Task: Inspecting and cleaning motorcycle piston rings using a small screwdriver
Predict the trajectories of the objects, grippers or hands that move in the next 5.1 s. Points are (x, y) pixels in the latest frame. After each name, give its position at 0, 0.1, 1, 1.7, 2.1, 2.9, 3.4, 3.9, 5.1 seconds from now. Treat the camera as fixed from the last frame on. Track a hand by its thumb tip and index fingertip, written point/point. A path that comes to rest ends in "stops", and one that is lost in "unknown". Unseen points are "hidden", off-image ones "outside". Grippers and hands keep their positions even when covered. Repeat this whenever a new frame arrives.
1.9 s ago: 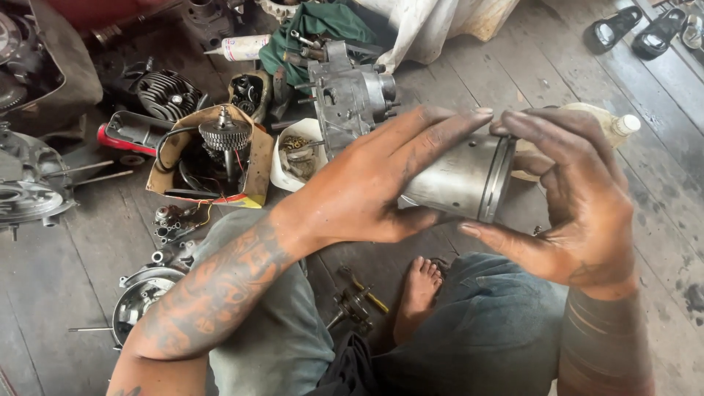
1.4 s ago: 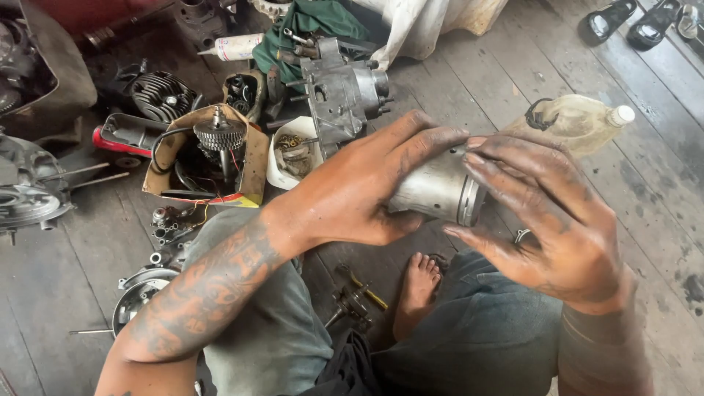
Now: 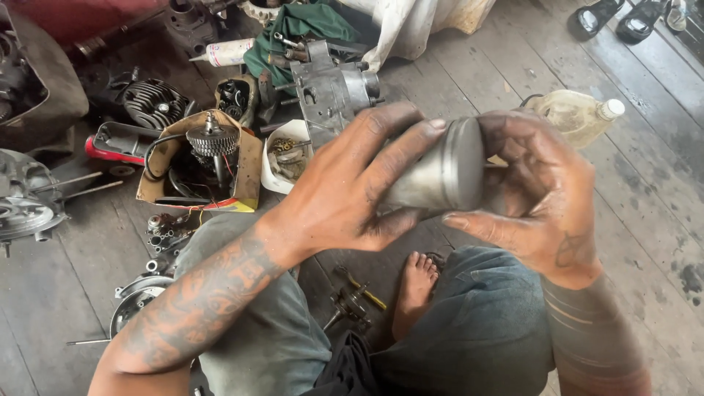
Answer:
metal piston with rings and connecting rod: (440, 167) (435, 179) (427, 163) (416, 166) (411, 158) (426, 224) (420, 217) (414, 220) (409, 187)
left hand: (413, 209)/(433, 129) (413, 220)/(426, 131) (435, 219)/(429, 120) (415, 215)/(396, 127) (414, 207)/(390, 116) (400, 245)/(428, 156) (402, 262)/(427, 145) (399, 269)/(427, 147) (398, 235)/(411, 141)
right hand: (454, 226)/(477, 129) (447, 229)/(471, 134) (449, 214)/(449, 125) (442, 191)/(457, 177) (455, 184)/(472, 168) (460, 279)/(442, 173) (449, 267)/(433, 178) (444, 271)/(429, 180) (445, 209)/(443, 199)

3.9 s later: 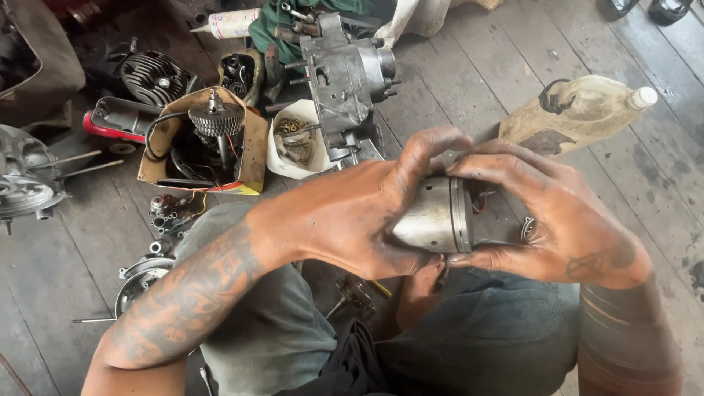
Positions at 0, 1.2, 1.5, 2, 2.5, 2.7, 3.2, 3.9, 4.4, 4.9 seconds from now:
metal piston with rings and connecting rod: (435, 215) (432, 178) (434, 179) (438, 174) (442, 167) (439, 164) (442, 148) (449, 160) (438, 141) (449, 157)
left hand: (415, 265)/(459, 136) (418, 232)/(440, 127) (425, 225)/(436, 138) (430, 223)/(442, 125) (434, 220)/(439, 113) (443, 215)/(439, 109) (455, 201)/(442, 91) (451, 211)/(430, 100) (451, 193)/(427, 84) (457, 208)/(428, 96)
right hand: (462, 269)/(455, 171) (467, 202)/(468, 193) (469, 199)/(470, 194) (473, 198)/(467, 190) (470, 182)/(474, 193) (469, 184)/(473, 189) (476, 184)/(509, 188) (493, 173)/(506, 175) (472, 196)/(496, 194) (493, 172)/(507, 173)

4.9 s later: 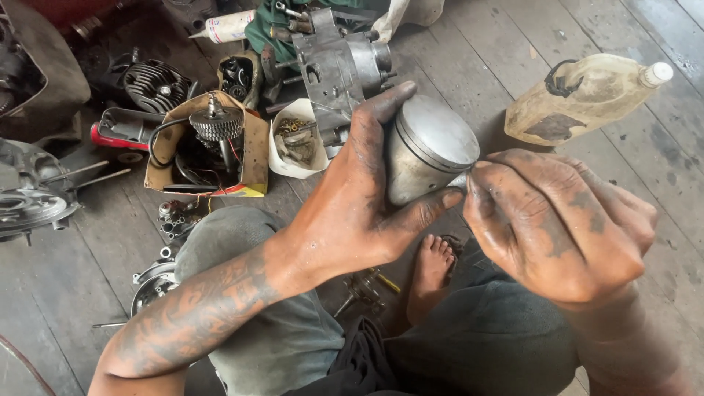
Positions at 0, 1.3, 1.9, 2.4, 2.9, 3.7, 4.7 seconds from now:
metal piston with rings and connecting rod: (431, 148) (435, 160) (428, 147) (425, 149) (419, 159) (428, 155) (427, 151)
left hand: (443, 200)/(404, 88) (441, 201)/(447, 127) (435, 193)/(428, 95) (433, 199)/(423, 97) (427, 203)/(425, 125) (440, 201)/(431, 111) (434, 201)/(413, 96)
right hand: (479, 161)/(491, 161) (467, 180)/(496, 179) (475, 185)/(495, 173) (463, 183)/(470, 178) (469, 186)/(448, 180) (468, 197)/(482, 204) (461, 182)/(472, 182)

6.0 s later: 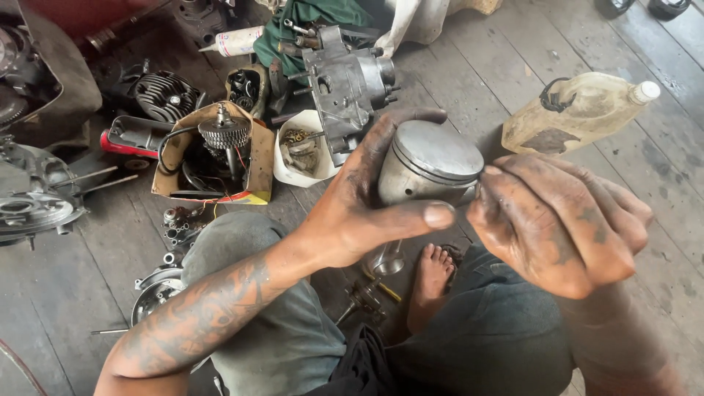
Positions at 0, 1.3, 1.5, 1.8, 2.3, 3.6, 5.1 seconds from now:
metal piston with rings and connecting rod: (429, 167) (420, 184) (429, 179) (431, 185) (431, 177) (426, 164) (444, 207)
left hand: (439, 221)/(441, 120) (385, 175)/(435, 154) (391, 166)/(428, 150) (397, 158)/(450, 112) (441, 212)/(432, 106) (444, 211)/(416, 91) (428, 203)/(459, 160)
right hand: (478, 174)/(497, 163) (465, 188)/(491, 166) (474, 180)/(500, 164) (483, 168)/(502, 159) (497, 163)/(498, 160) (467, 155)/(490, 156) (427, 245)/(449, 151)

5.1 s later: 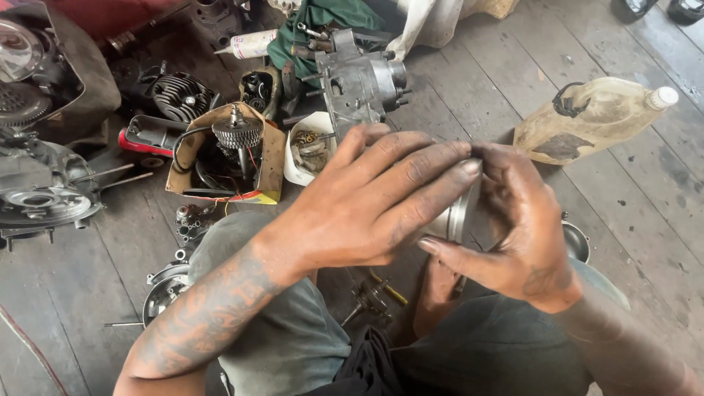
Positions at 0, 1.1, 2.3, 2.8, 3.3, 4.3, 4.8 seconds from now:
metal piston with rings and connecting rod: (453, 211) (414, 165) hidden hidden (258, 164) (376, 194) (383, 203)
dirty dark checked rag: (472, 261) (472, 261) (509, 279) (515, 289) (373, 309) stops
left hand: (437, 207)/(469, 164) (397, 209)/(403, 158) unknown
right hand: (437, 249)/(458, 155) (572, 189)/(578, 120) (468, 259)/(474, 254) (445, 283)/(454, 274) (387, 198)/(395, 195) (470, 229)/(469, 223) (503, 239)/(491, 249)

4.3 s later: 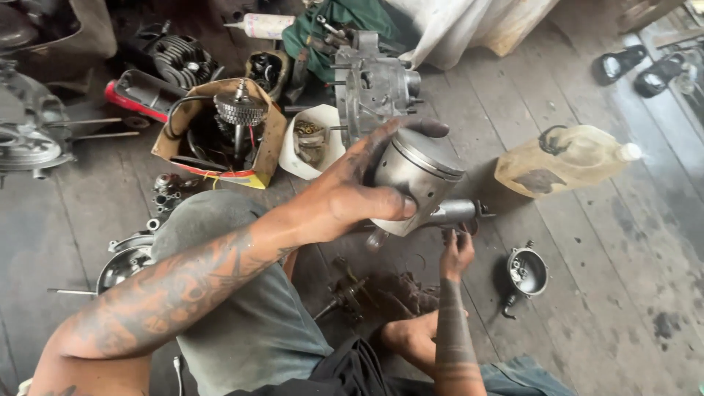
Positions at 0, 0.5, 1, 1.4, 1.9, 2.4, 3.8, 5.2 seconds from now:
metal piston with rings and connecting rod: (416, 181) (426, 191) (444, 179) (446, 153) (429, 163) (318, 120) (452, 268) (456, 305)
dirty dark checked rag: (401, 295) (401, 295) (401, 295) (401, 295) (401, 295) (401, 295) (465, 230) (457, 268)
small flat screwdriver: hidden (430, 279) (547, 236) (565, 219) (506, 212) (446, 263) hidden (576, 257)
left hand: (402, 209)/(440, 133) (412, 223)/(454, 140) (436, 220)/(465, 131) (452, 208)/(465, 104) (430, 223)/(441, 104) (333, 193)/(307, 77) (448, 313)/(498, 236) (470, 339)/(481, 287)
right hand: (452, 232)/(452, 227) (482, 245)/(470, 254) (518, 288)/(514, 272) (574, 263)/(569, 219) (542, 266)/(533, 213) (473, 274)/(460, 269) (530, 259)/(505, 264) (598, 284)/(593, 260)

